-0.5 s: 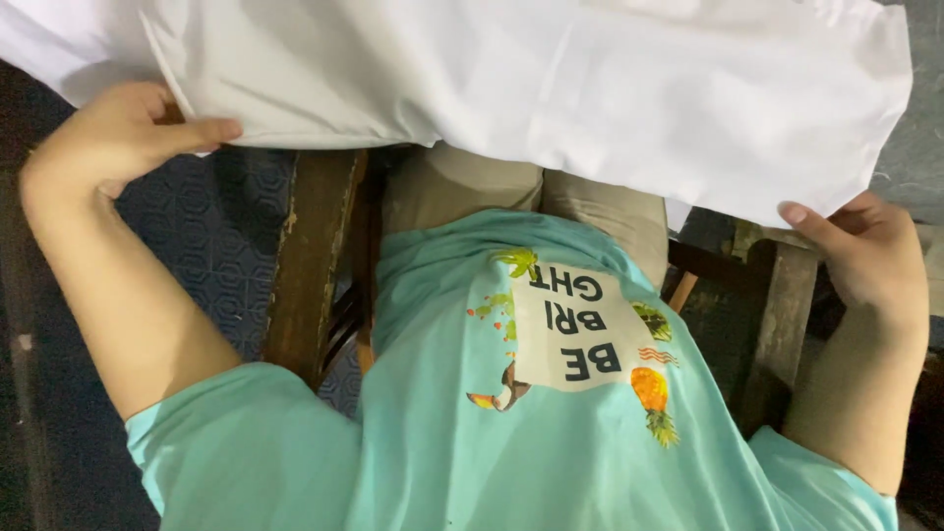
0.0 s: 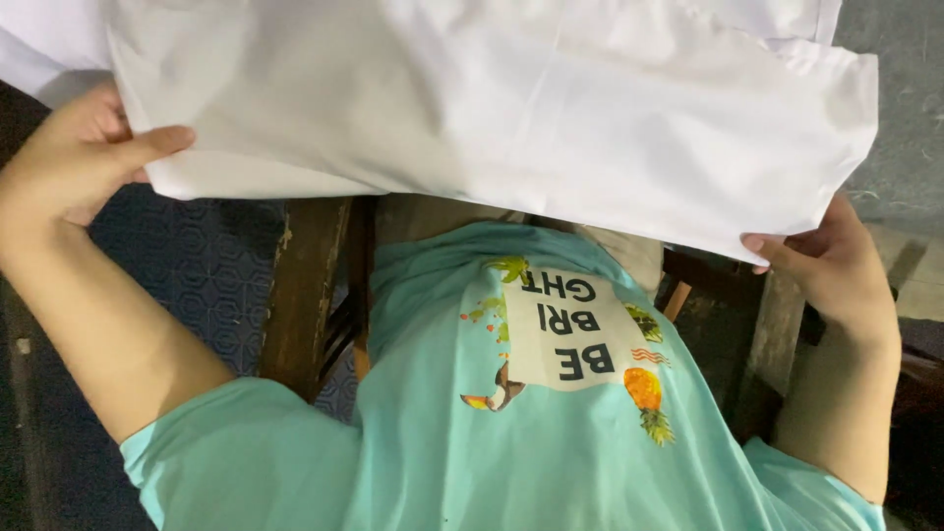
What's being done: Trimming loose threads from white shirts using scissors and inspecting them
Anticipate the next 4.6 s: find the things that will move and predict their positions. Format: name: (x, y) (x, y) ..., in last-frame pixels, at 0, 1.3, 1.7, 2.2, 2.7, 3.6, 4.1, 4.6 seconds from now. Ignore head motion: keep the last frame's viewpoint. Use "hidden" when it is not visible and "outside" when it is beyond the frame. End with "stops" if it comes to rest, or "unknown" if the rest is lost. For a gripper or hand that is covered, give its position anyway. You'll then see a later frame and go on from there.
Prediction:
white button-up shirt: (509, 89) outside outside outside outside outside outside outside

